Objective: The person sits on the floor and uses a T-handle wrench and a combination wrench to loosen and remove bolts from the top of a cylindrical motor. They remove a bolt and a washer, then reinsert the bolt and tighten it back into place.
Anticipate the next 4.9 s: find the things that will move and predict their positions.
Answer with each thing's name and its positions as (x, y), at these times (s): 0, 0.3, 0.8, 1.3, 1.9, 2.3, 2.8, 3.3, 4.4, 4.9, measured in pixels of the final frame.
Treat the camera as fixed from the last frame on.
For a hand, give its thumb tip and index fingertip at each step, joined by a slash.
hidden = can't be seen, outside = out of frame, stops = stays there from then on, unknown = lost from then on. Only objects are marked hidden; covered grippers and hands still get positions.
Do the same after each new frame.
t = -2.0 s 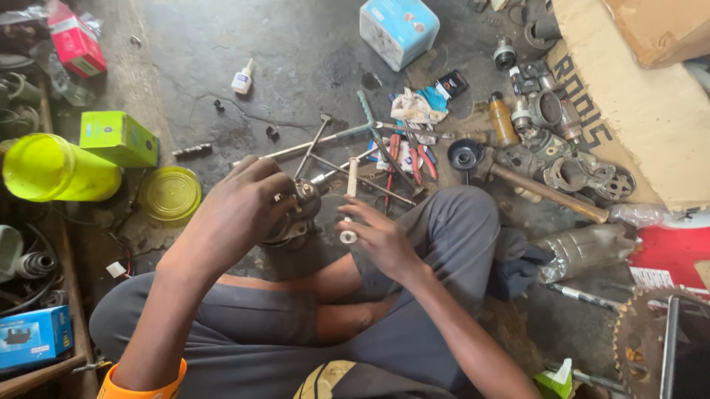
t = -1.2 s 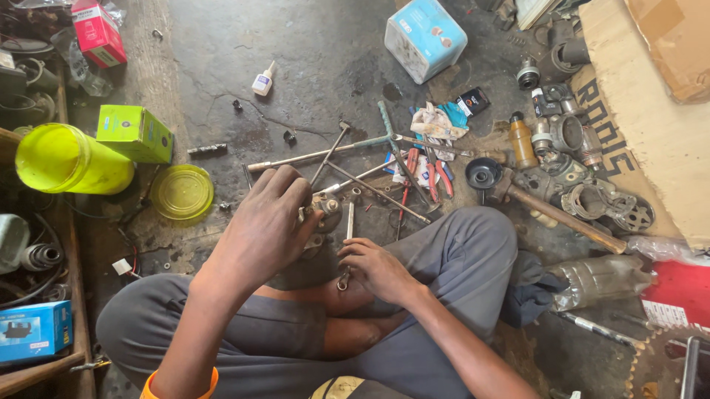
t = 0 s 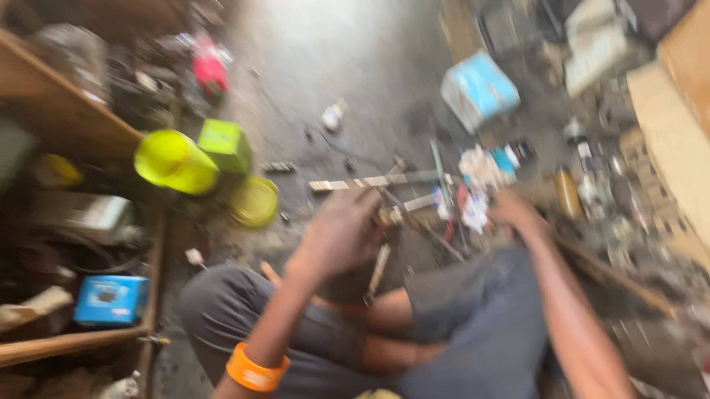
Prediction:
left hand: (379, 228)/(376, 205) (391, 229)/(387, 207) (394, 200)/(402, 184) (402, 208)/(400, 187) (397, 243)/(400, 218) (377, 231)/(379, 213) (388, 224)/(387, 214) (389, 209)/(386, 210) (326, 197)/(333, 199) (352, 216)/(348, 200)
right hand: (479, 207)/(492, 207) (434, 19)/outside unknown

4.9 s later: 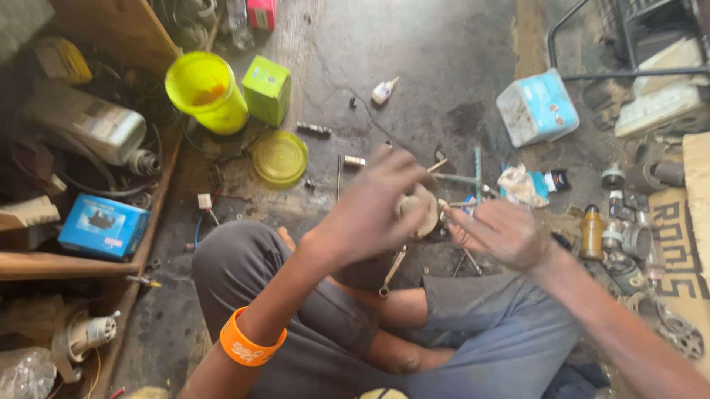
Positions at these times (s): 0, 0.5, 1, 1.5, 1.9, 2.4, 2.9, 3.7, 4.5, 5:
round yellow plastic lid: (280, 157) (280, 157) (280, 157) (280, 157) (280, 157) (290, 162) (300, 167) (265, 131) (209, 75) (209, 75)
left hand: (424, 207)/(424, 188) (436, 226)/(443, 214) (429, 222)/(436, 213) (455, 289)/(472, 265) (413, 357)/(421, 338) (304, 143)/(300, 137) (315, 152)/(324, 142) unknown
right hand: (455, 229)/(452, 211) (445, 227)/(456, 217) (443, 224)/(452, 219) (469, 286)/(453, 282) (415, 328)/(395, 321) (309, 242)/(310, 238) (308, 166)/(309, 151) (351, 284)/(347, 274) (393, 279)/(402, 266) (399, 264)/(407, 271)

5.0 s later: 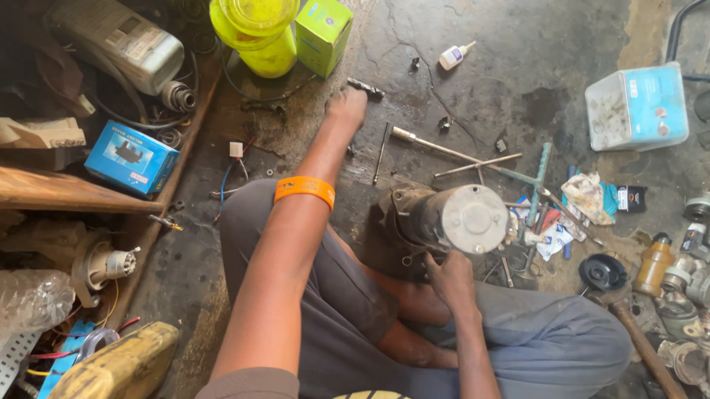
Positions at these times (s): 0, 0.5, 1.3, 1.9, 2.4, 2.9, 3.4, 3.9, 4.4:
dark steel T-handle wrench: (497, 238) (497, 238) (497, 238) (497, 238) (497, 238) (570, 204) outside (704, 228) outside
long thin bolt: (380, 153) (382, 123) (366, 134) stops
left hand: (358, 105)/(357, 98) (372, 113)/(370, 112) (342, 90)/(335, 93) (465, 248)/(474, 191) (397, 300)/(401, 286) (401, 293)/(409, 282) (551, 282)/(577, 255) (512, 249)/(534, 223) (509, 255)/(530, 236)
right hand: (426, 253)/(433, 261) (425, 255)/(426, 250) (423, 259)/(421, 250) (486, 249)/(492, 241) (506, 213)/(516, 216) (544, 195)/(546, 182) outside outside unknown

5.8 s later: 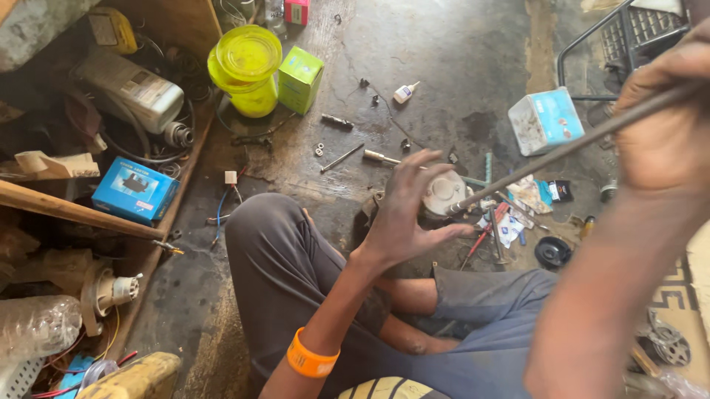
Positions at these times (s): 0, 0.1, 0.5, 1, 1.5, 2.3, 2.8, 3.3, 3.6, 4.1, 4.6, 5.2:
dark steel T-handle wrench: (560, 152) (559, 153) (576, 129) (645, 166) (617, 147) (631, 139) (647, 141) (637, 147) (631, 160) (614, 137) (640, 129) (610, 151)
left hand: (467, 224)/(452, 168) (478, 217)/(483, 172) (490, 196)/(489, 175) (459, 216)/(473, 197) (463, 212)/(473, 188) (466, 219)/(476, 196) (456, 214)/(467, 197) (453, 213)/(464, 193) (461, 217)/(458, 188) (486, 209)/(468, 177) (475, 213)/(469, 183) (467, 208)/(466, 185)
right hand: outside/(692, 85) outside/(696, 73) (645, 127)/(638, 83) (621, 115)/(621, 78) (597, 96)/(582, 62) (665, 86)/(634, 72) (619, 105)/(611, 79) (620, 107)/(609, 83) (598, 107)/(608, 83) (594, 99)/(603, 57) (617, 87)/(615, 34) (600, 108)/(599, 67)

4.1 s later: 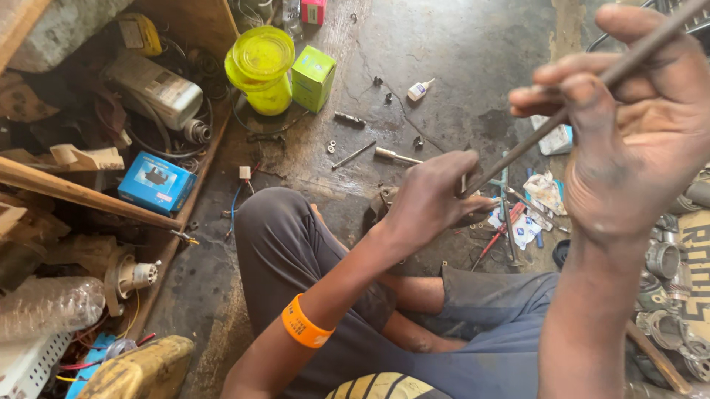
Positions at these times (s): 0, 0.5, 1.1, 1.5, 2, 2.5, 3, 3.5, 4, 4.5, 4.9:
dark steel T-handle wrench: (557, 119) (567, 115) (552, 137) (548, 134) (547, 130) (554, 131) (557, 117) (554, 115) (554, 114) (563, 127) (572, 126)
left hand: (489, 206)/(471, 173) (478, 211)/(471, 180) (469, 205)/(468, 182) (465, 208)/(479, 182) (468, 208)/(486, 179) (474, 210)/(496, 182) (478, 207)/(487, 166) (487, 206)/(486, 153) (474, 207)/(473, 173) (472, 211)/(486, 187) (488, 214)/(501, 161)
right hand: (588, 89)/(599, 44) (610, 75)/(610, 20) (591, 97)/(594, 56) (592, 99)/(588, 45) (580, 95)/(571, 52) (565, 114)/(564, 80) (560, 114)/(548, 74) (527, 127)/(530, 90) (544, 135)/(565, 65) (569, 125)/(569, 80) (547, 125)/(563, 68)

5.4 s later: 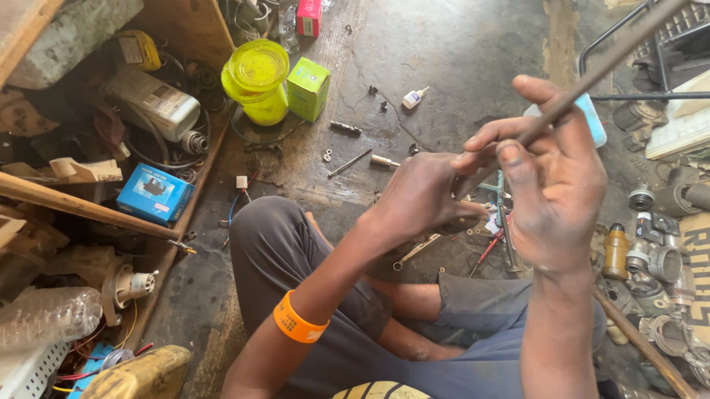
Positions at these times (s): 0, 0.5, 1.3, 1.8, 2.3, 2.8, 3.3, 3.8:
dark steel T-handle wrench: (549, 117) (562, 131) (543, 117) (542, 123) (543, 119) (546, 139) (578, 164) (609, 222)
left hand: (483, 215)/(484, 162) (471, 213)/(461, 184) (480, 223)/(487, 159) (478, 213)/(477, 158) (474, 212)/(454, 178) (465, 208)/(464, 169) (437, 217)/(449, 200) (444, 212)/(442, 197)
right hand: (508, 143)/(525, 90) (506, 138)/(527, 81) (510, 136)/(533, 88) (485, 156)/(509, 102) (474, 175)/(489, 135) (478, 165)/(500, 113) (526, 164)/(521, 123) (596, 206)/(586, 195)

